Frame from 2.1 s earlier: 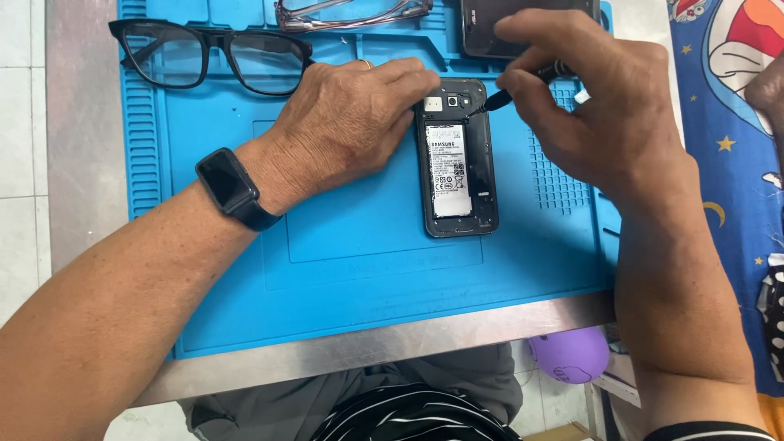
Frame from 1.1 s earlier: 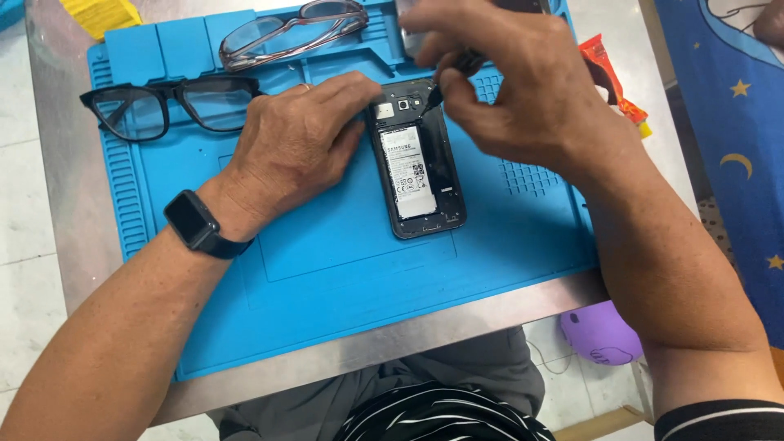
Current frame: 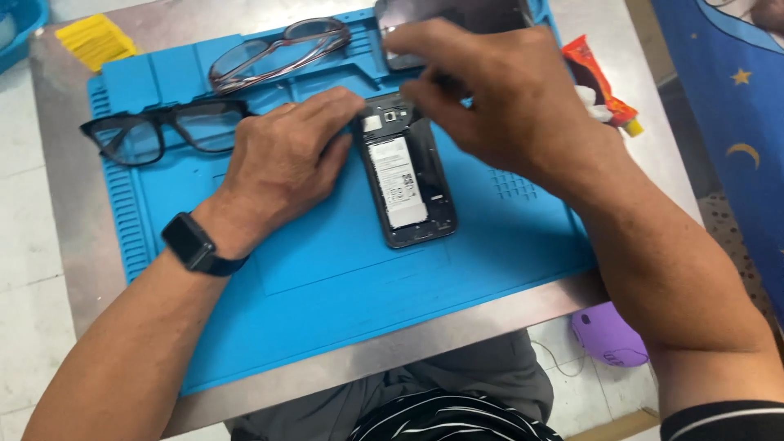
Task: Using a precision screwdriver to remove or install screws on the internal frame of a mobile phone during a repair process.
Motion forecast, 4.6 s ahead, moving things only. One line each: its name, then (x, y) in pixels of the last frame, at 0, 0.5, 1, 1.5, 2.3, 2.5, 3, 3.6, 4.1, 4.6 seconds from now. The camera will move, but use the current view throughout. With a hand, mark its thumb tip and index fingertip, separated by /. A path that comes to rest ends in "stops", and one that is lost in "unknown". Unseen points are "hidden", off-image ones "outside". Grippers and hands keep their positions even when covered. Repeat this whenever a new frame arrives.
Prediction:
black precision screwdriver: (446, 83) (433, 83) (440, 76) (439, 81) (457, 79) (438, 84) (447, 82) (455, 77) (431, 96) (432, 99)
left hand: (341, 132)/(363, 101) (342, 130)/(359, 106) (343, 132)/(358, 105) (340, 131)/(358, 106) (338, 130)/(351, 117) (340, 129)/(350, 117) (336, 127)/(351, 117) (330, 118)/(338, 122) (329, 119)/(335, 130) (330, 120)/(337, 133)
right hand: (410, 84)/(396, 48) (432, 89)/(386, 53) (445, 85)/(398, 38) (431, 85)/(395, 54) (421, 60)/(421, 55) (440, 87)/(395, 50) (419, 66)/(419, 54) (425, 54)/(425, 44) (408, 80)/(401, 59) (410, 83)/(401, 65)

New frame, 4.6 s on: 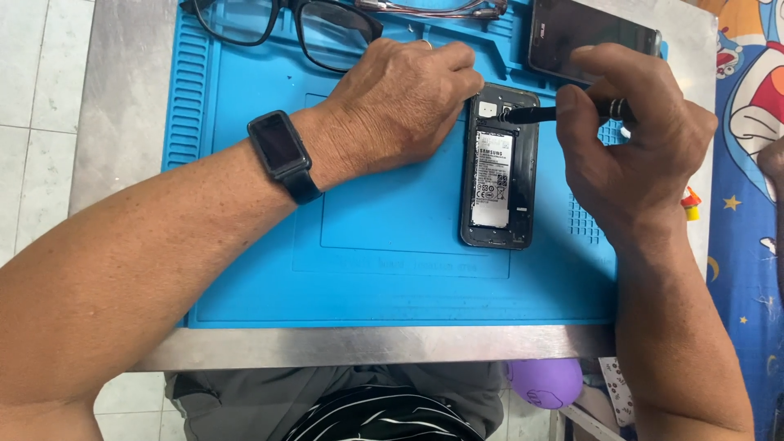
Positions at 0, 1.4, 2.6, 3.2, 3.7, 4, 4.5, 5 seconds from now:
black precision screwdriver: (588, 110) (560, 81) (553, 96) (558, 94) (570, 91) (555, 98) (555, 97) (562, 93)
right hand: (571, 84)/(580, 62) (552, 61)/(542, 31) (540, 103)/(527, 29) (550, 99)/(545, 32) (540, 61)/(558, 42) (544, 97)/(537, 37) (536, 91)/(534, 49) (538, 79)/(550, 39)

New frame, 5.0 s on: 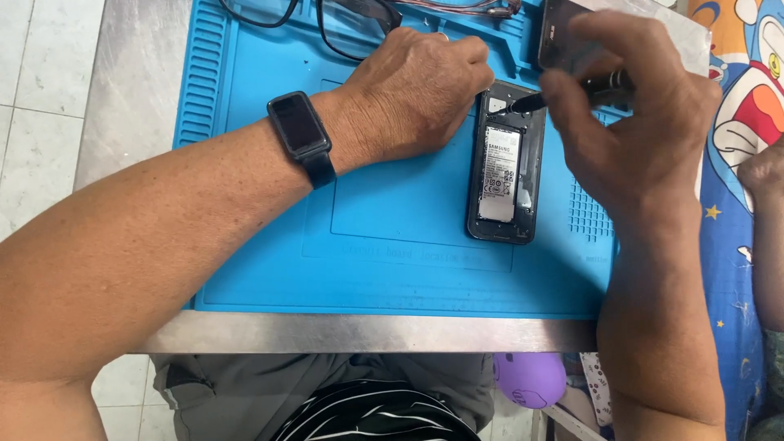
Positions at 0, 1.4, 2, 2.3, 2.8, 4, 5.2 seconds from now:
black precision screwdriver: (578, 89) (572, 95) (571, 90) (571, 89) (573, 88) (583, 83) (571, 51)
left hand: (457, 88)/(455, 98) (460, 86)/(456, 97) (457, 86)/(458, 94) (456, 88)/(460, 95) (458, 86)/(459, 94) (469, 88)/(473, 94) (473, 71)/(515, 71)
right hand: (554, 76)/(572, 35) (543, 76)/(562, 41) (565, 93)/(569, 24) (559, 94)/(569, 20) (583, 75)/(578, 27) (575, 92)/(574, 27) (550, 38)/(556, 2)

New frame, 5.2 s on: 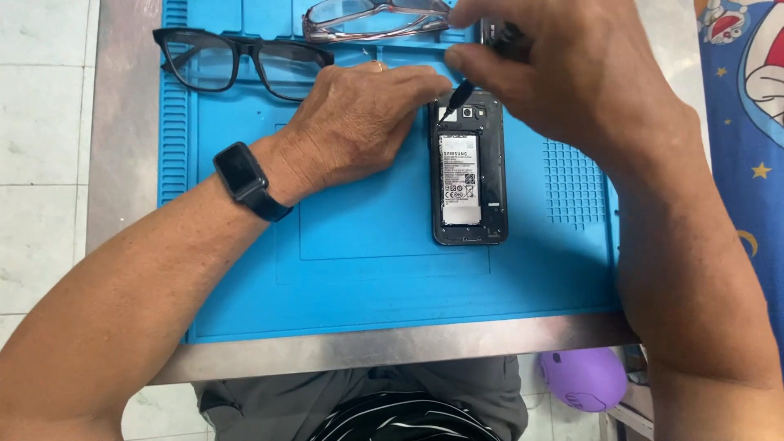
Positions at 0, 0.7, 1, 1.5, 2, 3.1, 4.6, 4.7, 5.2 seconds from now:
black precision screwdriver: (484, 61) (474, 73) (473, 74) (488, 86) (494, 86) (494, 87) (486, 93) (489, 90) (498, 85)
left hand: (405, 96)/(442, 88) (403, 94)/(436, 98) (399, 99)/(437, 98) (402, 103)/(430, 102) (398, 100)/(441, 97) (396, 94)/(440, 77) (403, 99)/(438, 97) stops
right hand: (461, 54)/(455, 22) (460, 63)/(432, 41) (463, 54)/(434, 27) (458, 65)/(466, 24) (484, 91)/(463, 26) (484, 94)/(461, 27) (475, 87)/(451, 33) (468, 75)/(486, 67) (511, 93)/(468, 61)

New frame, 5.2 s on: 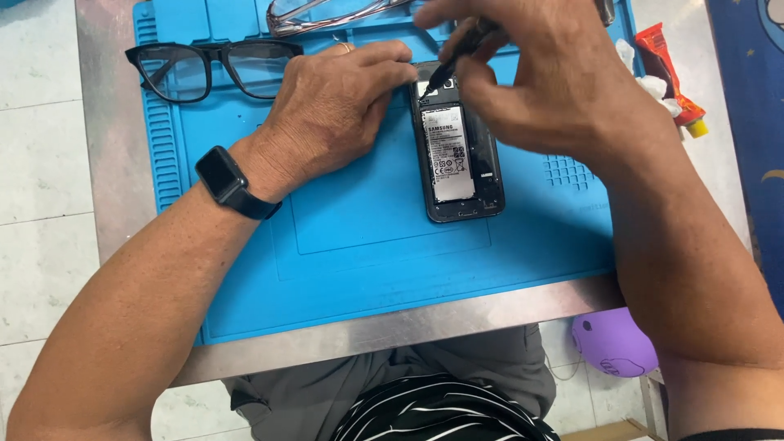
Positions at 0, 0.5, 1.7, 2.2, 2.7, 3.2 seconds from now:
black precision screwdriver: (463, 47) (467, 51) (487, 20) (496, 22) stops
left hand: (387, 81)/(414, 73) (382, 79)/(411, 79) (375, 78)/(393, 84) stops
right hand: (480, 54)/(428, 26) (457, 44)/(437, 23) outside/(490, 22) outside/(501, 12) outside/(505, 19) outside/(502, 24)

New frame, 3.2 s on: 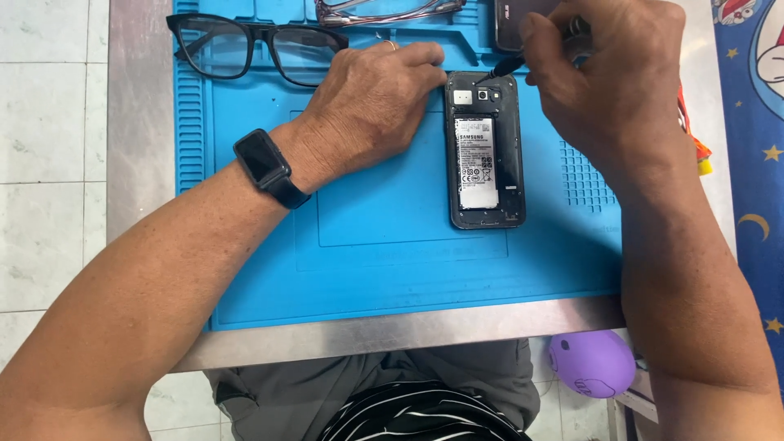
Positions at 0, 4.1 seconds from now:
left hand: (421, 80)/(430, 89) (432, 86)/(463, 84)

